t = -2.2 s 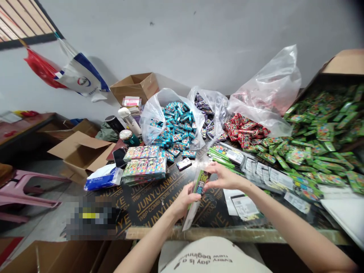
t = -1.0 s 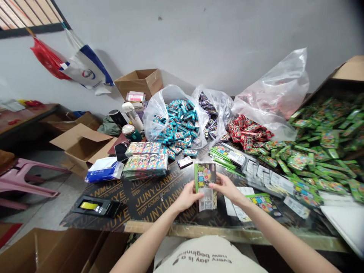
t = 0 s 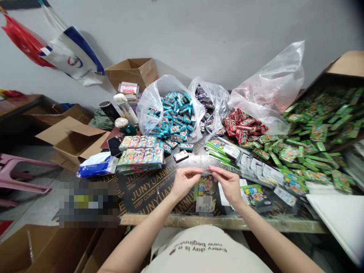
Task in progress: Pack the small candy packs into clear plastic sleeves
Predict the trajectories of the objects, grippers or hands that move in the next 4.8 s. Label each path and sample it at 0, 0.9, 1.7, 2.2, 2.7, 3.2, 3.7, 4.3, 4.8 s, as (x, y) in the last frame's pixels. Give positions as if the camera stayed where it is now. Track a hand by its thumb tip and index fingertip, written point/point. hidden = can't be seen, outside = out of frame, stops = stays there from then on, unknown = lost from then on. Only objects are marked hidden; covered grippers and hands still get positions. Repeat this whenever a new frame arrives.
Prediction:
clear plastic sleeve with printed card: (205, 193) (202, 195) (181, 180) (174, 182) (180, 180) (178, 181) (171, 179) (175, 187) (174, 187)
blue candy pack: (185, 146) (185, 146) (187, 150) (195, 171) (201, 176) (199, 176) (187, 172) hidden hidden
purple candy pack: (181, 156) (181, 156) (181, 156) (181, 156) (181, 156) (181, 156) (181, 156) (178, 157) (192, 165)
left hand: (202, 175)/(204, 173) (199, 179)/(199, 178) (170, 173)/(172, 173) (196, 172)/(193, 169) (190, 191)/(189, 164) (188, 191)/(185, 163) (184, 188)/(176, 161) (192, 195)/(185, 170) (195, 169)/(196, 172)
right hand: (213, 175)/(210, 170) (213, 188)/(210, 175) (191, 150)/(186, 148) (199, 181)/(196, 162) (204, 185)/(199, 168) (202, 187)/(197, 165) (192, 170)/(187, 161) (179, 162)/(179, 152) (195, 174)/(195, 152)

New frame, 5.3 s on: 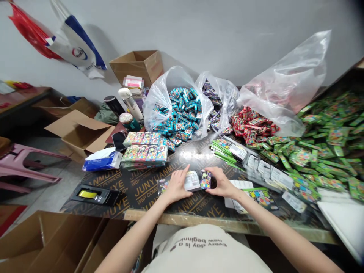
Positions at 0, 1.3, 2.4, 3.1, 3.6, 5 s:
clear plastic sleeve with printed card: (181, 184) (192, 189) (191, 195) (191, 194) (193, 191) (188, 187)
red candy pack: hidden (231, 129) (203, 176) (218, 185) (216, 189) (208, 186)
red candy pack: hidden (227, 126) (214, 157) stops
left hand: (191, 195)/(190, 166) (205, 183)/(200, 163) (207, 173)/(207, 168) (204, 206)/(204, 174) (201, 202)/(201, 172) (204, 194)/(211, 185)
right hand: (209, 189)/(205, 171) (230, 132)/(233, 123) (203, 179)/(193, 164) (220, 193)/(219, 174) (216, 204)/(216, 176) (296, 155)/(314, 149)

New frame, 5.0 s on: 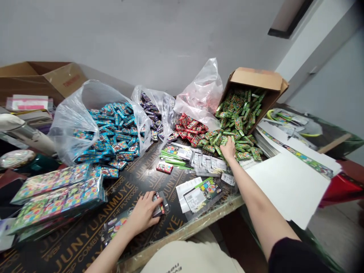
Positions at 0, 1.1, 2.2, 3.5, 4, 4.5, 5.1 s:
clear plastic sleeve with printed card: (134, 218) (135, 223) (126, 223) (145, 207) (155, 219) (157, 217) (159, 217)
red candy pack: (160, 205) (138, 201) hidden hidden hidden hidden hidden
green candy pack: (227, 141) (149, 204) (158, 198) (154, 180) hidden hidden hidden
left hand: (156, 216)/(163, 201) (157, 209)/(120, 205) (158, 207)/(153, 192) (149, 197)/(139, 184) (144, 191)/(148, 193) (155, 190)/(153, 188) (156, 195)/(162, 192)
right hand: (222, 145)/(229, 137) (146, 195)/(143, 195) (162, 190)/(161, 190) (162, 180)/(169, 166) (164, 181)/(168, 169) (164, 185)/(163, 184) (179, 182)/(179, 180)

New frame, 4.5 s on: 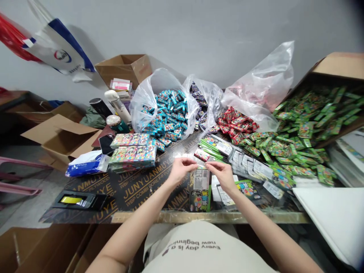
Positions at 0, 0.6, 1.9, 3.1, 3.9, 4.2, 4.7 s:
clear plastic sleeve with printed card: (201, 189) (204, 190) (202, 187) (201, 190) (192, 182) (190, 177) (199, 179)
left hand: (199, 167)/(197, 166) (200, 172)/(205, 172) (200, 171)/(205, 170) (200, 173)/(198, 174) (190, 174)/(191, 162) (188, 197)/(201, 184) (199, 175)/(201, 165)
right hand: (208, 167)/(206, 166) (216, 170)/(216, 169) (219, 181)/(218, 178) (213, 162)/(215, 165) (227, 173)/(227, 173) (232, 180)/(232, 180) (236, 176)/(234, 171)

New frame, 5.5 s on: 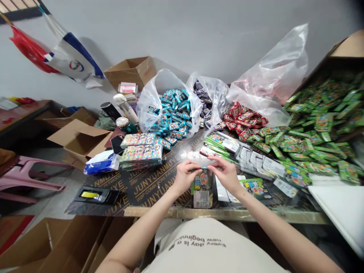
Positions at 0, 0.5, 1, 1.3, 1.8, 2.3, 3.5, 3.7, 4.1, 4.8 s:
clear plastic sleeve with printed card: (202, 188) (203, 189) (202, 188) (179, 171) (140, 178) stops
clear plastic sleeve with printed card: hidden hidden (224, 141) (224, 141) (220, 145) (203, 162) (187, 188) (186, 188) (186, 194) (192, 184)
left hand: (202, 171)/(203, 169) (198, 173)/(199, 173) (203, 173)/(198, 170) (176, 179)/(177, 171) (169, 177)/(168, 168) (201, 174)/(208, 166) (198, 184)/(202, 178) (197, 188)/(202, 183) (200, 188)/(204, 180) (190, 166)/(187, 174)
right hand: (210, 168)/(209, 159) (201, 167)/(205, 168) (200, 166)/(201, 165) (221, 149)/(224, 140) (224, 149)/(222, 147) (205, 158)/(207, 147) (199, 175)/(201, 170) (202, 188)/(197, 179) (199, 189)/(194, 184) (195, 168)/(194, 167)

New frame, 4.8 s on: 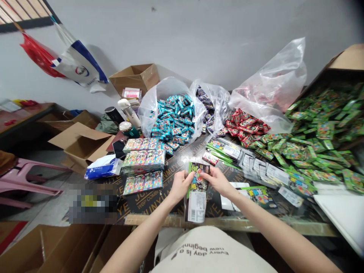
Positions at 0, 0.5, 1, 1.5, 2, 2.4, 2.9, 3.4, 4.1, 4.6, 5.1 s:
clear plastic sleeve with printed card: (197, 192) (204, 187) (208, 192) (213, 197) (214, 198) (199, 192) (183, 180) (183, 180) (189, 180) (192, 178) (189, 170)
blue candy pack: hidden hidden hidden hidden hidden hidden (179, 139) (188, 164) (211, 172) (213, 172) (205, 162)
left hand: (194, 173)/(191, 181) (204, 188)/(204, 180) (194, 170)/(206, 169) (208, 179)/(208, 176) (210, 183)/(212, 183) (185, 175)/(185, 174) (177, 182)/(175, 181) (187, 158)/(189, 160) (203, 189)/(196, 161) (205, 189)/(198, 160) (201, 178)/(190, 156)
right hand: (200, 175)/(198, 174) (211, 169)/(206, 165) (214, 166)/(210, 170) (219, 177)/(215, 174) (220, 177)/(216, 178) (209, 195)/(209, 179) (179, 142)/(178, 134) (190, 176)/(185, 160) (213, 183)/(208, 164) (216, 187)/(214, 162) (210, 170)/(210, 156)

